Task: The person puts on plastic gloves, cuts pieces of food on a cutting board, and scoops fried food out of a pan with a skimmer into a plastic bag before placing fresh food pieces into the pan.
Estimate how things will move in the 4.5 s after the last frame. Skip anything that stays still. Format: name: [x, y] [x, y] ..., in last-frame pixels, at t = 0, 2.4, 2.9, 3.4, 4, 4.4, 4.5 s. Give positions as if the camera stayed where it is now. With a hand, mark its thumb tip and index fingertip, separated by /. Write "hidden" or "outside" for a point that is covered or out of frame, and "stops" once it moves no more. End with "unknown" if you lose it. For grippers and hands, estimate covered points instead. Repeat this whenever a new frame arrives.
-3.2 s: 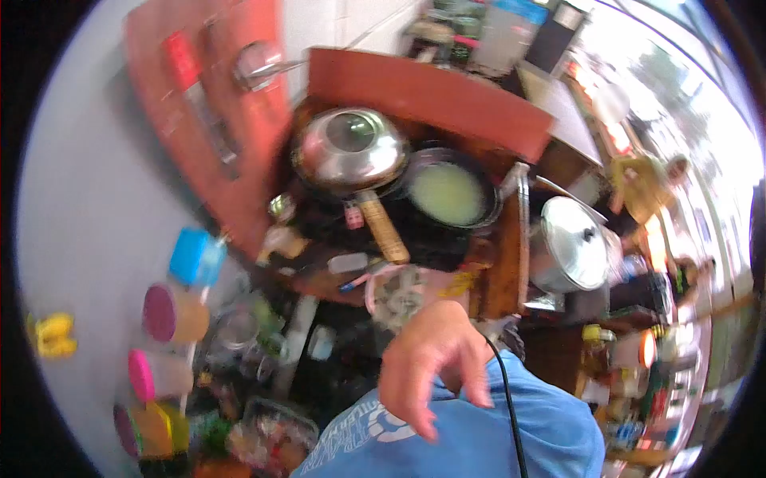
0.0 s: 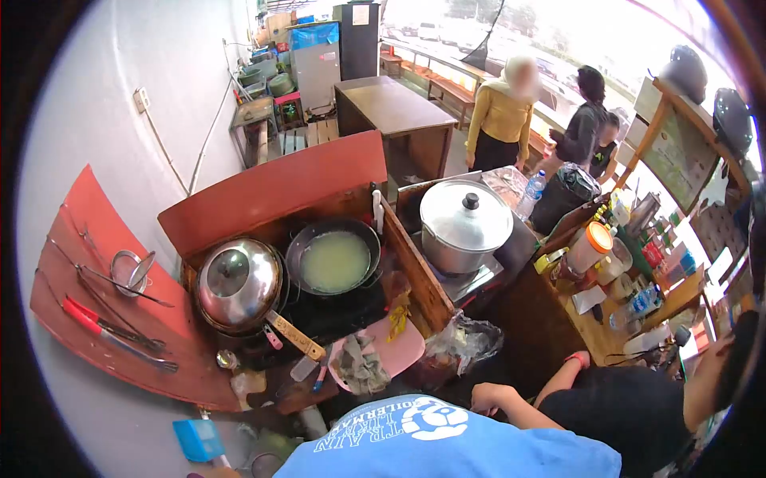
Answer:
right hand: [472, 413]/[481, 415] [503, 445]/[503, 439] [508, 448]/[506, 443] [453, 405]/[455, 396] [393, 412]/[402, 411] [397, 401]/[409, 400] [397, 401]/[409, 400]

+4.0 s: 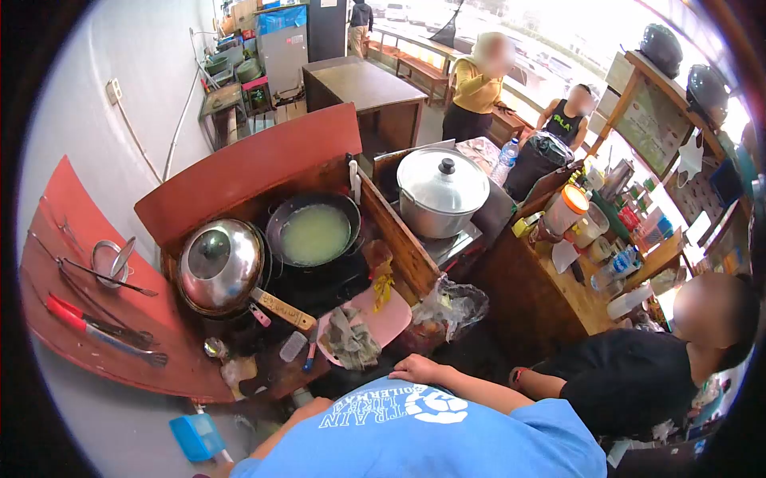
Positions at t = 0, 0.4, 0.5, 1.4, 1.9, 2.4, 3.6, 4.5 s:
grey cleaning cloth: [349, 337] [349, 337] [349, 337] [349, 337] [356, 334] [373, 346] [251, 419] [200, 444]
left hand: [336, 416]/[335, 412] [322, 404]/[327, 398] [330, 399]/[334, 392] [324, 395]/[324, 390] [345, 345]/[340, 322] [353, 352]/[357, 347] [235, 439]/[235, 431] [168, 443]/[174, 451]
right hand: [390, 379]/[399, 379] [392, 368]/[404, 366] [392, 368]/[404, 366] [413, 350]/[425, 355] [417, 349]/[427, 353] [384, 359]/[384, 329] [261, 405]/[245, 390] [311, 385]/[309, 380]

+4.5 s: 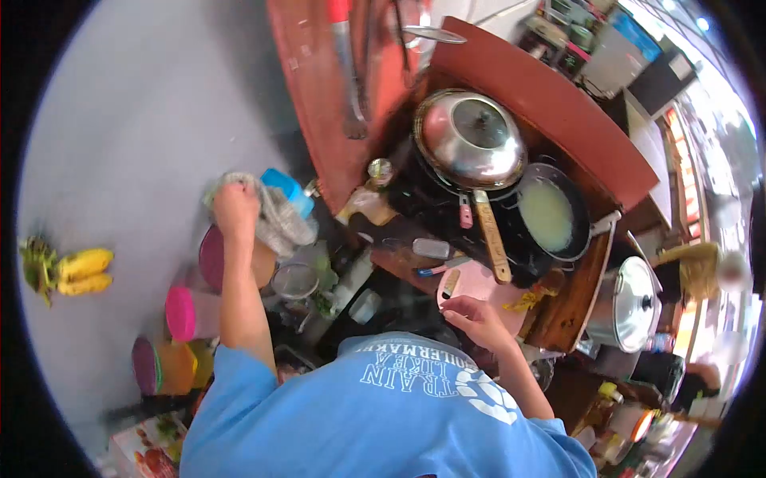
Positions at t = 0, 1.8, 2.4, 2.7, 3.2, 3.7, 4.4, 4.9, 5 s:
right hand: [448, 315]/[446, 307] [576, 338]/[563, 349] [630, 366]/[605, 407] [632, 389]/[604, 349] [639, 413]/[628, 359] [595, 405]/[584, 340] [585, 406]/[583, 340] [571, 403]/[583, 339] [570, 401]/[583, 338]

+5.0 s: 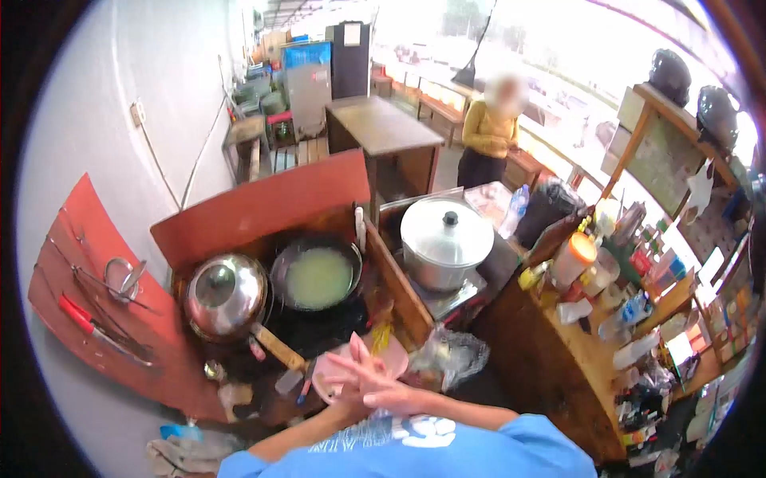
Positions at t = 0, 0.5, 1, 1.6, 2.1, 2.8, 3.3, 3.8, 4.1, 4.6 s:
stacked pans with steel lid: [226, 296] [226, 296] [226, 296] [226, 296] [226, 296] [225, 294] [216, 291] [214, 274] [219, 273] [228, 283]
black pan of oil: [317, 275] [317, 275] [317, 275] [317, 275] [317, 275] [314, 274] [308, 273] [280, 290] [273, 315] [255, 315]
left hand: [350, 406]/[323, 354] [375, 370]/[355, 332] [404, 380]/[412, 357] [335, 405]/[331, 396] [236, 359]/[232, 362] [231, 342]/[234, 338] [218, 345]/[221, 338] [212, 330]/[217, 321] [214, 330]/[220, 322] [221, 339]/[228, 334]
right hand: [366, 400]/[336, 353] [383, 372]/[362, 334] [400, 326]/[367, 325] [351, 292]/[348, 299] [352, 295]/[347, 296] [347, 297]/[343, 296] [343, 297]/[336, 294] [298, 315]/[290, 315] [271, 329]/[264, 327] [248, 327]/[242, 328]

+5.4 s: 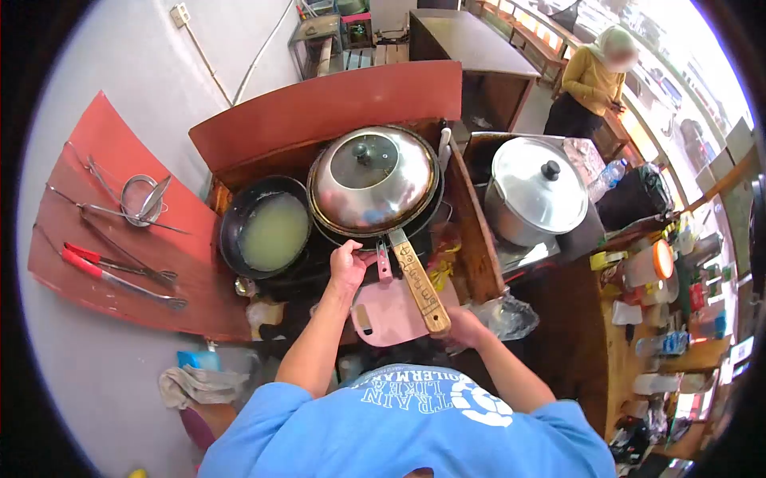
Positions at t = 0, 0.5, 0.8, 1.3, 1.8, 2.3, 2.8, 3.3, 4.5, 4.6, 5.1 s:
clear plastic glove: [259, 314] [259, 314] [259, 314] [259, 314] [266, 321] [302, 327] [322, 327] [416, 327] [464, 354] [459, 351] [414, 339]
left hand: [357, 244]/[363, 240] [389, 236]/[391, 231] [389, 235]/[392, 233] [256, 315]/[252, 312] [258, 321]/[253, 313] [291, 326]/[289, 315] [313, 325]/[307, 316] [415, 332]/[415, 324] [464, 345]/[465, 347] [459, 343]/[463, 346] [414, 349]/[412, 335]
right hand: [441, 308]/[429, 310] [506, 329]/[492, 324] [489, 319]/[473, 316] [429, 306]/[421, 310] [404, 268]/[397, 268] [397, 268]/[393, 266] [397, 276]/[396, 277] [425, 326]/[416, 323] [484, 360]/[482, 353] [483, 354]/[475, 346] [437, 324]/[419, 322]

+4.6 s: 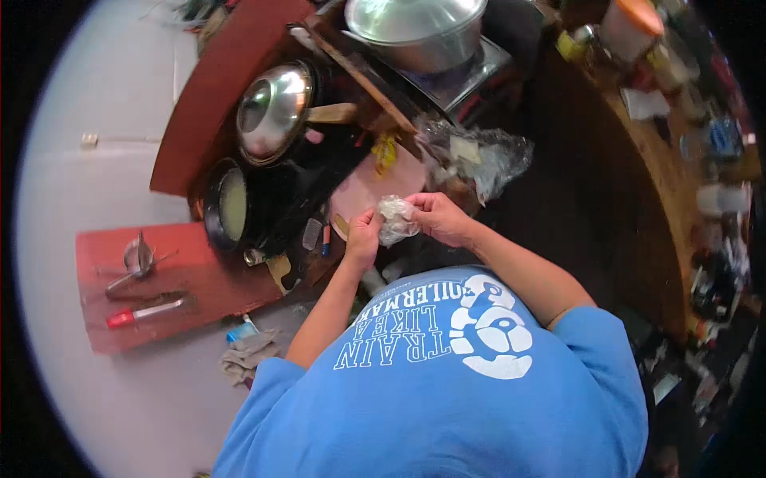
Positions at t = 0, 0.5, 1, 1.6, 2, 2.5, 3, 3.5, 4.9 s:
clear plastic glove: [395, 219] [273, 239] [258, 226] [259, 221] [272, 228] [263, 218] [269, 183] [251, 179] [164, 179]
left hand: [382, 210]/[393, 212] [264, 243]/[261, 231] [238, 231]/[240, 219] [249, 222]/[245, 205] [249, 228]/[257, 224] [274, 219]/[283, 215] [284, 211]/[292, 213] [258, 211]/[270, 216] [210, 215]/[204, 210]
right hand: [407, 211]/[398, 206] [276, 209]/[270, 215] [269, 187]/[260, 200] [257, 203]/[250, 188] [295, 172]/[282, 174] [243, 191]/[230, 166] [261, 143]/[246, 138] [251, 170]/[243, 147] [150, 122]/[139, 117]

